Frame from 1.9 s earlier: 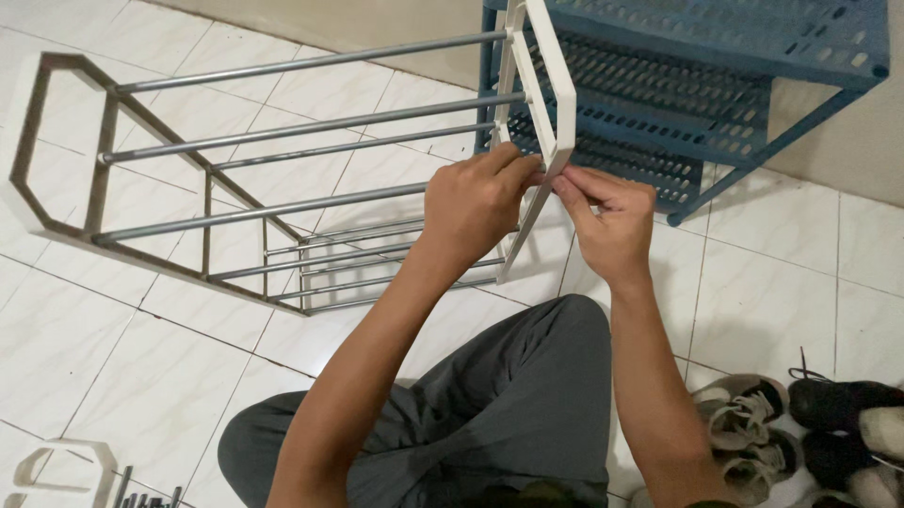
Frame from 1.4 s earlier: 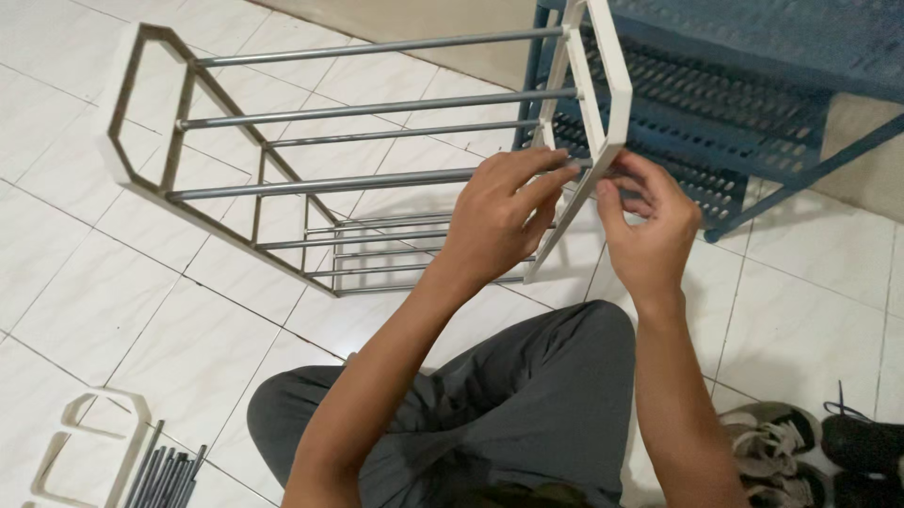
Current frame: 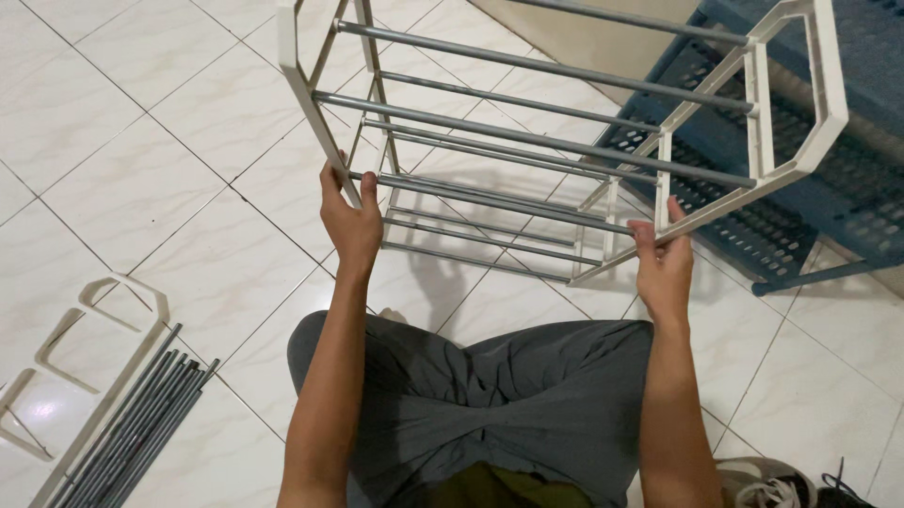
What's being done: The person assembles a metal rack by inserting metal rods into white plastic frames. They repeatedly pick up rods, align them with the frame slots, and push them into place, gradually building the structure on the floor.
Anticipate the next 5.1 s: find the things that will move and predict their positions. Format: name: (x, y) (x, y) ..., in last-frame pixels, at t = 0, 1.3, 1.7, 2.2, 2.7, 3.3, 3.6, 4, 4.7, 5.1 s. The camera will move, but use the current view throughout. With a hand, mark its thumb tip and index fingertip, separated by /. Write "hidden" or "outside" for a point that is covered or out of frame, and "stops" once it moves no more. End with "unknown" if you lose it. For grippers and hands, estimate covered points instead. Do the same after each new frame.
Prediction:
assembled white rack with metal rods: (523, 148) (501, 90) (497, 80) (482, 59) (479, 79) (485, 114) (492, 97) (491, 85) (489, 60) (492, 68)
left hand: (370, 171)/(338, 152) (405, 130)/(381, 132) (442, 105)/(440, 98) (417, 62)/(400, 65) (399, 102)/(398, 97) (397, 161)/(407, 155) (416, 162)/(394, 160) (459, 64)/(457, 45) (483, 5)/(481, 13) outside/(480, 6)
right hand: (643, 226)/(673, 198) (581, 186)/(562, 192) (555, 127)/(536, 128) (549, 92)/(539, 91) (545, 116)/(533, 117) (535, 129)/(543, 128) (525, 97)/(527, 68) (543, 95)/(529, 83) (546, 78)/(533, 64) (551, 74)/(541, 58)

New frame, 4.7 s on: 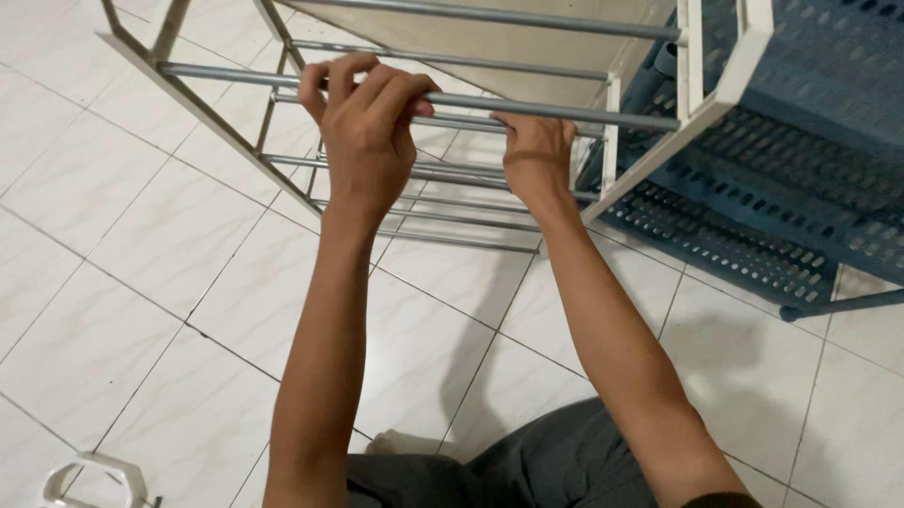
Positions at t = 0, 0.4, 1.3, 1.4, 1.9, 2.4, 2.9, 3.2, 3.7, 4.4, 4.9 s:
assembled white rack with metal rods: (445, 120) (450, 128) (482, 128) (478, 129) (484, 120) (483, 178) (483, 178) (483, 178) (483, 178) hidden hidden
left hand: (426, 83)/(426, 91) (411, 83)/(423, 88) (440, 58)/(446, 64) (440, 68)/(448, 68) (444, 105)/(467, 101) (374, 281)/(357, 242) (260, 467)/(236, 443) outside outside outside outside
right hand: (508, 128)/(492, 115) (513, 124)/(499, 110) (537, 137)/(523, 118) (536, 142)/(523, 123) (529, 158)/(531, 135) (458, 277)/(456, 235) (333, 407)/(313, 378) outside/(237, 505) outside outside outside

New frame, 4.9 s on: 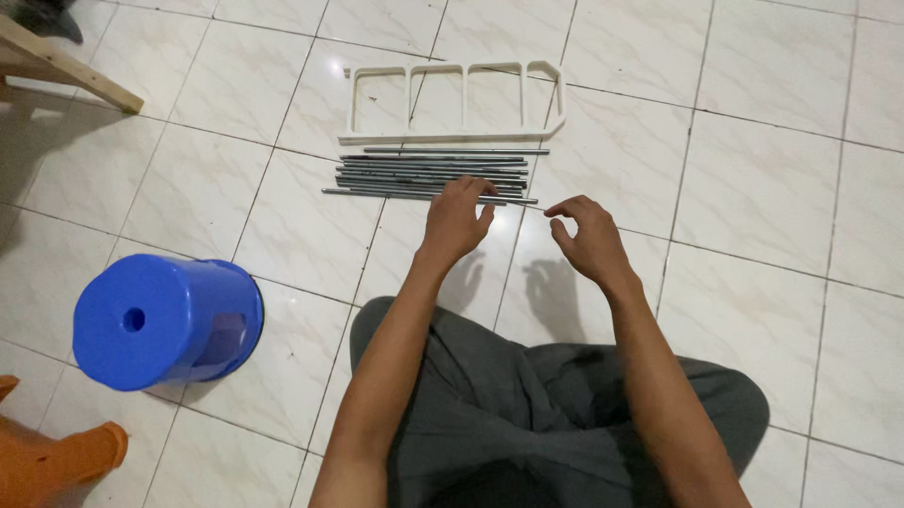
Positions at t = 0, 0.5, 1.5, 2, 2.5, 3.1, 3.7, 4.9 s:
white plastic side frame: (452, 102) (452, 102) (577, 56) (491, 48) (464, 64) (371, 68) (376, 78) (440, 68)
gray metal rod: hidden hidden hidden hidden hidden (484, 182) (490, 180) (660, 91)
left hand: (490, 208)/(491, 194) (496, 158)/(498, 149) (489, 155)/(494, 151) (454, 136)/(472, 144) (508, 155)/(489, 123) (458, 148)/(446, 138) (460, 151)/(446, 142) (507, 154)/(497, 143)
right hand: (554, 225)/(549, 217) (511, 141)/(509, 128) (582, 123)/(572, 104) (521, 176)/(531, 152) (553, 169)/(549, 165) (530, 207)/(533, 199) (534, 201)/(533, 200) (592, 161)/(592, 165)

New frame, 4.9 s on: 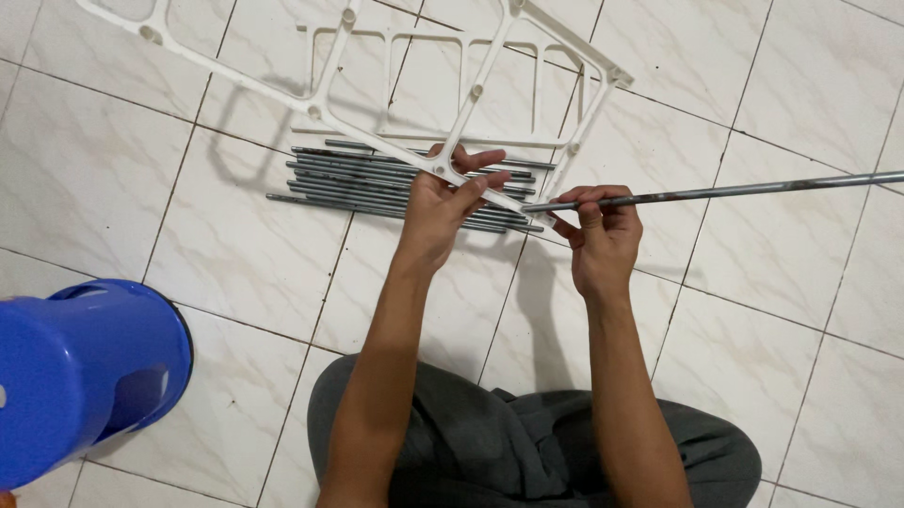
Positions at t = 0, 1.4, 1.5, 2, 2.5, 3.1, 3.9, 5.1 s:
white plastic side frame: (388, 63) (408, 79) (402, 80) (423, 85) (417, 107) (394, 84) (398, 90) (483, 179)
gray metal rod: (720, 192) (702, 306) (702, 294) (711, 317) (722, 209) (566, 369) (566, 370) (570, 407)
gray metal rod: (395, 213) (395, 213) (395, 213) (395, 213) (395, 213) (395, 213) (409, 237) (750, 226)
left hand: (481, 180)/(469, 166) (507, 209)/(488, 196) (505, 211)/(486, 198) (521, 225)/(501, 211) (533, 237)/(535, 219) (502, 208)/(509, 193) (497, 207)/(487, 208) (542, 293)/(534, 294)
right hand: (589, 199)/(587, 199) (554, 237)/(558, 237) (553, 238)/(557, 237) (546, 244)/(550, 233) (546, 247)/(553, 238) (542, 241)/(557, 222) (570, 267)/(562, 264) (601, 267)/(600, 263)

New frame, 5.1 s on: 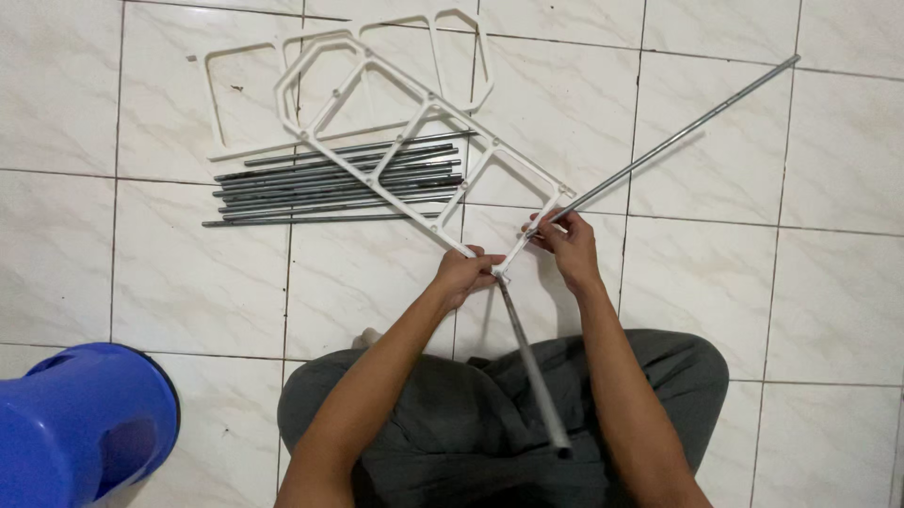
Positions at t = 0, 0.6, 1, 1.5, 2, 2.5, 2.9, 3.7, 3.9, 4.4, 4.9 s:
white plastic side frame: (417, 155) (413, 240) (392, 263) (395, 226) (395, 227) (400, 229) (401, 253) (399, 257) (395, 256) (381, 254) (384, 264)
gray metal rod: (530, 360) (645, 371) (652, 336) (646, 324) (647, 323) (643, 314) (642, 338) (620, 361) (624, 363) (634, 363) (652, 359)
gray metal rod: (657, 150) (635, 138) (691, 183) (701, 204) (640, 219) (577, 230) (620, 250) (652, 303) (662, 297) (643, 285) (651, 289)
gray metal rod: hidden (352, 139) (352, 139) (352, 139) (352, 139) (352, 139) (352, 139) (376, 130) (396, 129) (600, 83) (651, 152)
left hand: (494, 258)/(486, 260) (531, 254)/(516, 244) (518, 289)/(524, 267) (511, 287)/(519, 277) (512, 288)/(520, 280) (513, 282)/(523, 273) (505, 260)/(505, 252) (473, 207)/(479, 201) (472, 206)/(476, 201) (478, 218)/(496, 196) (474, 216)/(498, 201)
right hand: (544, 221)/(543, 218) (534, 235)/(539, 229) (542, 232)/(548, 228) (539, 229)/(545, 226) (531, 230)/(539, 226) (526, 230)/(535, 226) (544, 236)/(545, 224) (496, 158)/(491, 150) (520, 158)/(513, 152) (534, 200)/(539, 195) (531, 203)/(537, 197)

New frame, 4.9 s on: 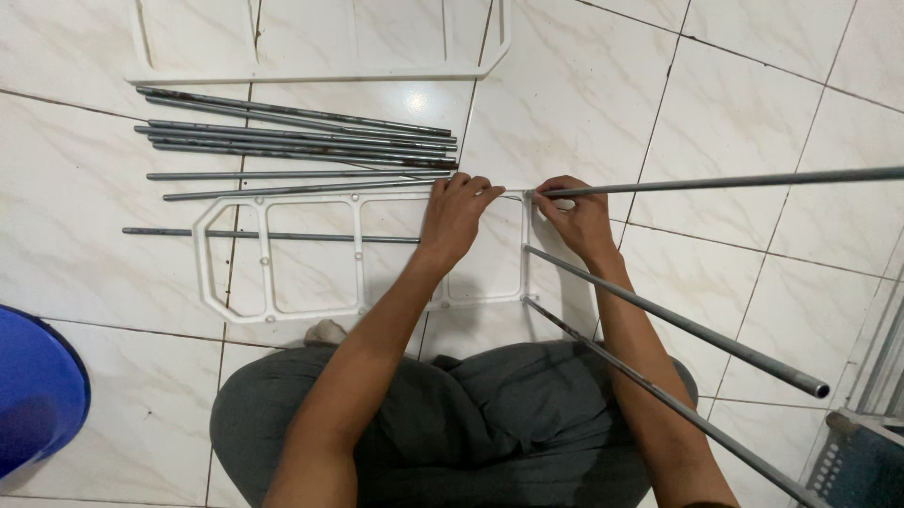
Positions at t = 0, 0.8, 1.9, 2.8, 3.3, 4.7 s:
white plastic side frame: (318, 34) (318, 34) (318, 34) (318, 34) (310, 41) outside
gray metal rod: (664, 398) (664, 392) (625, 409) stops
gray metal rod: (667, 316) (667, 312) (629, 301) stops
gray metal rod: (720, 182) (678, 209) (624, 199) stops
left hand: (470, 205)/(498, 189) (474, 202)/(498, 188) (453, 218)/(467, 191) (358, 161)/(356, 107) (351, 148)/(357, 106) outside
right hand: (535, 197)/(542, 190) (525, 195)/(530, 186) (570, 280)/(573, 266) (405, 146)/(405, 112) (393, 101)/(392, 95) outside

